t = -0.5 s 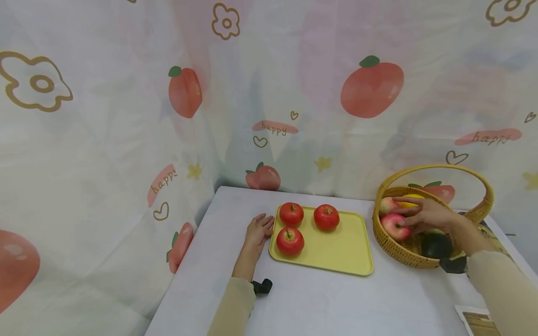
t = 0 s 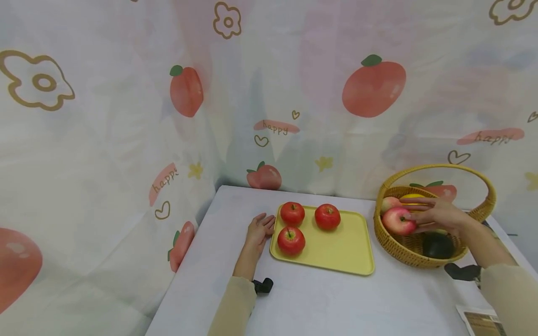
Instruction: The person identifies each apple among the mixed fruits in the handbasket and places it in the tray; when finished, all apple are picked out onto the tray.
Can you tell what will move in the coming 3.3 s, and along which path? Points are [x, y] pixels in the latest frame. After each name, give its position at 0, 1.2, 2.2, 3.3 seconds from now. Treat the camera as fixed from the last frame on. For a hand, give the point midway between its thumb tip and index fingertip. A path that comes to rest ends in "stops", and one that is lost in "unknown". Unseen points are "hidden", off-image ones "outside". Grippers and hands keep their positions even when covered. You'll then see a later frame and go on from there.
pinkish red apple: [398, 222] [392, 221] [350, 231] [332, 245]
right hand: [412, 208] [411, 211] [366, 219] [346, 232]

